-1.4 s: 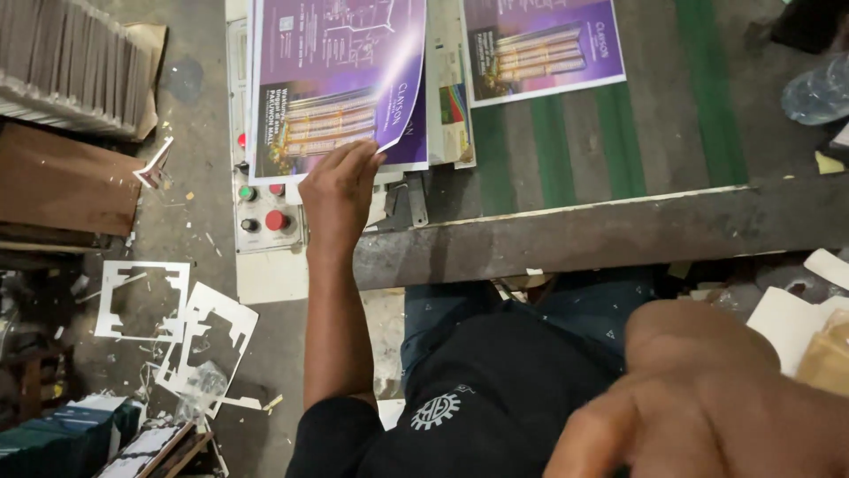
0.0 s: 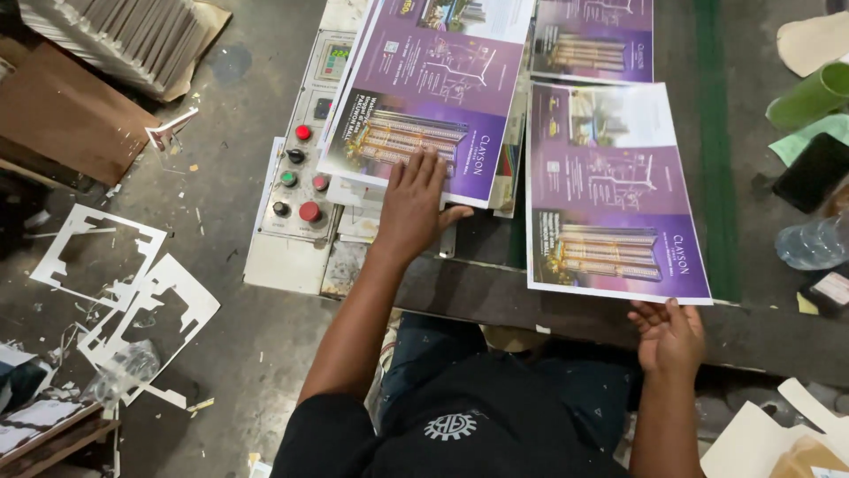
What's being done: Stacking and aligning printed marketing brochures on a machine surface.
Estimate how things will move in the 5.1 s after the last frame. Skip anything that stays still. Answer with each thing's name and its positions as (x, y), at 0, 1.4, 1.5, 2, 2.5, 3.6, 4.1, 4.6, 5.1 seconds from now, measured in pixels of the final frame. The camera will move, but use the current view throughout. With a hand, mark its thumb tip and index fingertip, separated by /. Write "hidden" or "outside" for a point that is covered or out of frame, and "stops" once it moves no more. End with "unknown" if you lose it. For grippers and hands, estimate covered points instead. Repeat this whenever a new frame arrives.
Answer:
purple printed brochure sheet: (610, 190) (619, 92) (619, 92) (619, 92) (619, 92) hidden hidden hidden hidden
purple printed brochure sheet: (431, 80) (540, 130) (543, 140) (617, 191) (608, 205) (693, 90) stops
purple printed brochure sheet: hidden (391, 58) (391, 58) (391, 58) (442, 80) (578, 156) (628, 211) (649, 244) (654, 217)
purple printed brochure sheet: hidden hidden hidden hidden hidden (498, 62) (498, 62) (513, 83) (519, 83)
left hand: (468, 208)/(441, 161) (548, 265)/(546, 244) (557, 272)/(555, 248) (463, 197)/(438, 153) (446, 176)/(441, 166) (563, 292)/(566, 262) (462, 203)/(440, 159) (456, 188)/(449, 156) (453, 161)/(448, 154)
right hand: (672, 299)/(668, 286) (557, 265)/(544, 254) (575, 258)/(561, 251) (665, 303)/(656, 294) (632, 307)/(623, 302) (584, 276)/(566, 267) (654, 325)/(645, 315) (648, 348)/(637, 343) (627, 319)/(621, 311)

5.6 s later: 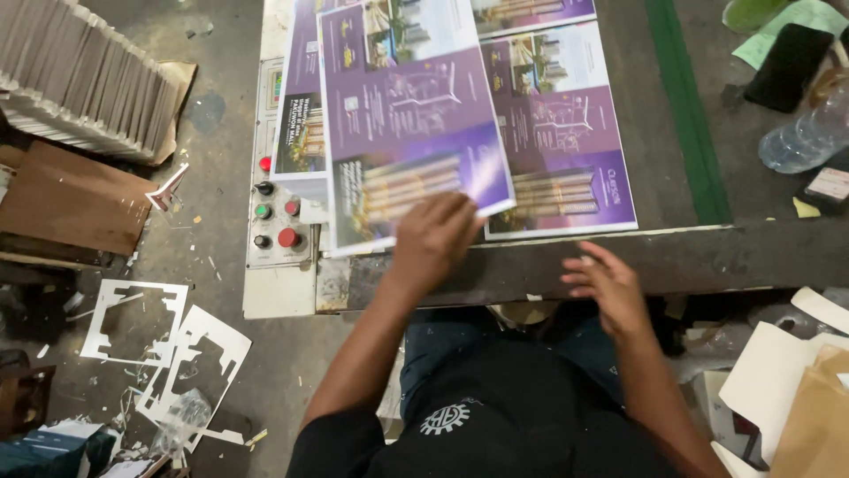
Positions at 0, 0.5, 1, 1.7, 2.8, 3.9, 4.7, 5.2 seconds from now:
purple printed brochure sheet: (411, 113) (489, 150) (577, 178) (581, 199) (544, 55) (544, 55) (544, 55) hidden
purple printed brochure sheet: (302, 100) (302, 100) (367, 77) (397, 97) (404, 106) (567, 182) (567, 185) (553, 153)
left hand: (483, 221)/(473, 208) (461, 208)/(456, 192) (416, 184)/(400, 162) (429, 193)/(427, 183) (483, 208)/(477, 188) (275, 220)/(254, 222) (271, 233)/(257, 232) (377, 214)/(359, 192)
right hand: (592, 261)/(591, 244) (602, 250)/(590, 246) (667, 293)/(656, 287) (662, 304)/(652, 297) (597, 248)/(593, 228) (679, 305)/(678, 293) (662, 301)/(658, 293) (630, 239)/(623, 235)

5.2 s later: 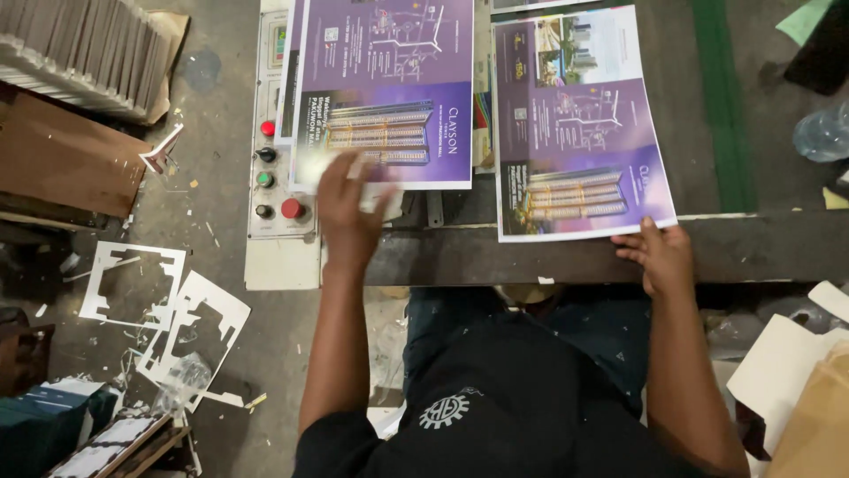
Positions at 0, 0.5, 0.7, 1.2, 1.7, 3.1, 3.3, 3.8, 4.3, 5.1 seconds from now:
purple printed brochure sheet: (581, 126) (589, 60) (589, 60) (589, 60) (589, 60) hidden hidden hidden hidden hidden
purple printed brochure sheet: (385, 73) (390, 72) (454, 94) (540, 122) (589, 165) (604, 46) stops
purple printed brochure sheet: hidden (328, 28) (328, 28) (328, 28) (373, 27) (503, 119) (537, 126) (610, 158) (605, 171) (576, 81)
purple printed brochure sheet: hidden hidden hidden hidden hidden (326, 39) (326, 39) (365, 33) (374, 41) (385, 59)
left hand: (383, 189)/(364, 166) (422, 189)/(424, 163) (493, 219)/(497, 188) (456, 161)/(451, 135) (422, 148)/(402, 111) (547, 222)/(537, 205) (525, 212)/(521, 184) (403, 154)/(386, 123) (400, 125)/(394, 124) (446, 155)/(440, 151)
right hand: (646, 218)/(638, 214) (618, 215)/(622, 198) (562, 224)/(555, 207) (631, 226)/(626, 216) (657, 263)/(650, 259) (565, 214)/(547, 204) (595, 212)/(583, 206) (680, 252)/(670, 246) (657, 267)/(647, 262) (610, 230)/(611, 210)

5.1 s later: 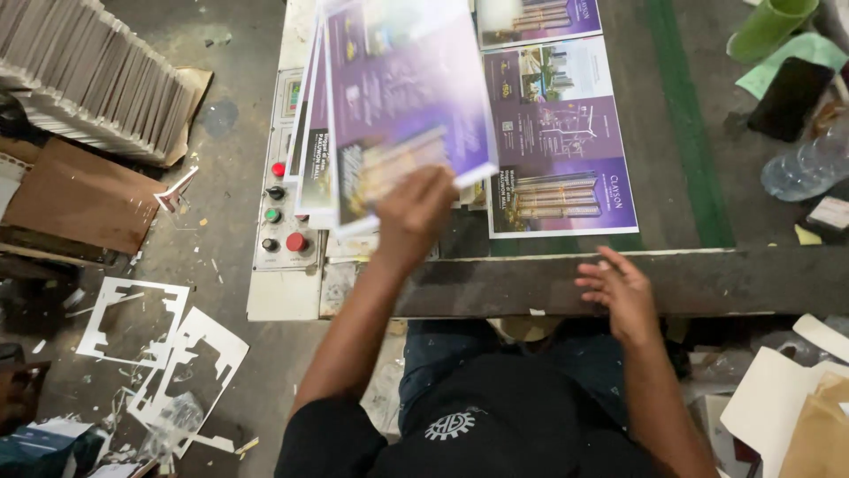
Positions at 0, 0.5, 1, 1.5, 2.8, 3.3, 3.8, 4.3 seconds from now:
purple printed brochure sheet: (405, 100) (497, 137) (593, 194) (580, 204) (562, 65) stops
purple printed brochure sheet: (314, 133) (314, 133) (394, 92) (412, 115) (503, 161) (585, 207) (582, 205) (571, 167)
purple printed brochure sheet: hidden hidden hidden (359, 100) (359, 100) (359, 100) (408, 91) (426, 109)
left hand: (453, 186)/(448, 182) (524, 249)/(518, 222) (425, 204)/(416, 173) (440, 202)/(437, 191) (513, 236)/(507, 210) (435, 188)/(402, 150) (422, 168)/(416, 160) (445, 197)/(439, 182)
right hand: (605, 266)/(606, 248) (593, 249)/(580, 243) (663, 299)/(654, 294) (643, 309)/(633, 307) (598, 261)/(588, 253) (656, 306)/(648, 300) (644, 311)/(635, 306) (630, 265)/(626, 257)

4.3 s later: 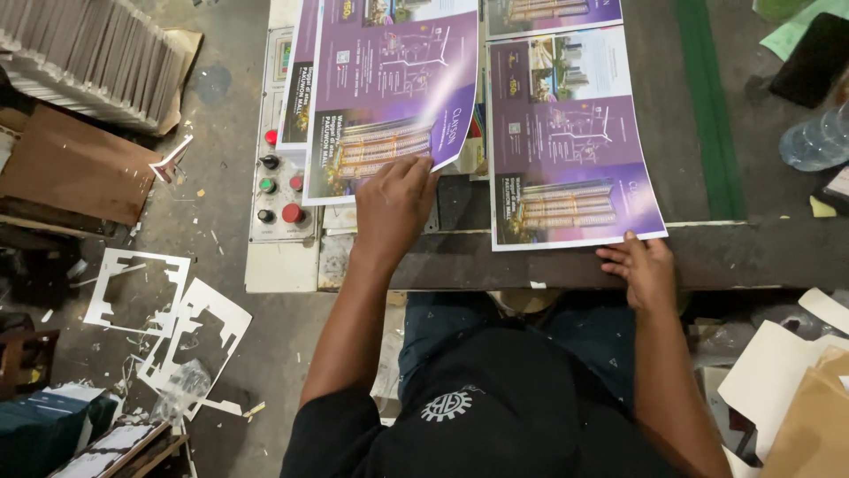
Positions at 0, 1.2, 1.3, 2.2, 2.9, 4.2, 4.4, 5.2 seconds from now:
purple printed brochure sheet: (568, 137) (553, 15) (553, 15) (553, 15) hidden hidden hidden hidden
purple printed brochure sheet: (394, 80) (561, 166) (573, 177) (571, 152) outside stops
purple printed brochure sheet: (297, 86) (297, 86) (297, 86) (395, 76) (465, 122) (583, 178) (571, 161) (510, 85)
purple printed brochure sheet: hidden hidden hidden (311, 71) (311, 71) (368, 66) (383, 73) (313, 88)
left hand: (434, 175)/(428, 159) (421, 161)/(384, 123) (422, 169)/(386, 128) (427, 171)/(423, 156) (545, 247)/(536, 222) (409, 149)/(408, 141) (431, 178)/(428, 166) (435, 189)/(430, 176)
right hand: (629, 236)/(625, 229) (655, 270)/(647, 264) (659, 277)/(651, 271) (639, 250)/(634, 246) (572, 247)/(557, 230) (664, 289)/(658, 282) (651, 279)/(645, 272) (632, 224)/(636, 210)

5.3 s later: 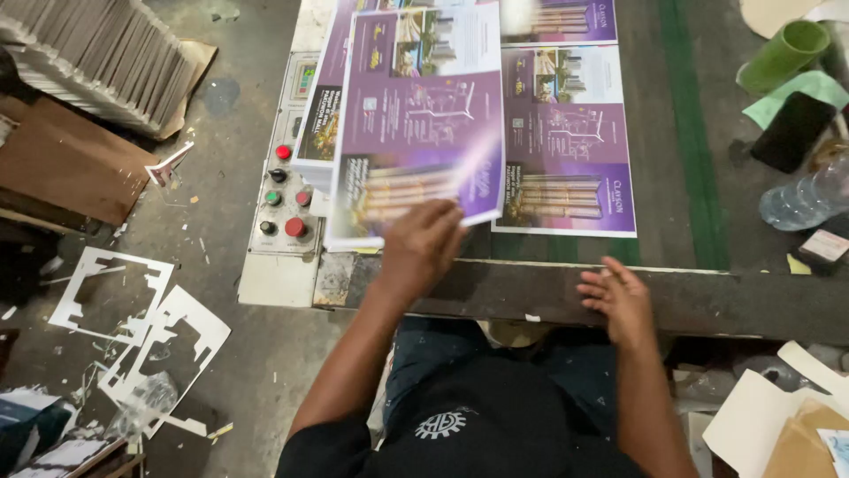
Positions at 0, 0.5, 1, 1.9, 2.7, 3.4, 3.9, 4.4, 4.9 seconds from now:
purple printed brochure sheet: (418, 122) (476, 154) (579, 205) (580, 172) (603, 96) (603, 96) (603, 96) (603, 96) hidden
purple printed brochure sheet: (321, 104) (321, 104) (321, 104) (432, 110) (530, 161) (602, 230) (596, 208) (600, 169) (600, 169)
purple printed brochure sheet: hidden hidden hidden (367, 95) (367, 95) (402, 88) (425, 104) (434, 125) (491, 209)
left hand: (463, 226)/(459, 212) (523, 256)/(517, 227) (420, 183)/(397, 146) (433, 186)/(428, 182) (528, 260)/(521, 238) (421, 190)/(404, 163) (430, 186)/(426, 182) (447, 217)/(441, 207) (543, 307)/(540, 284)
right hand: (606, 272)/(608, 258) (586, 262)/(575, 259) (658, 306)/(650, 301) (629, 271)/(623, 267) (591, 268)/(579, 262) (655, 335)/(649, 328) (623, 318)/(616, 313) (622, 297)/(625, 285) (555, 295)/(542, 293)

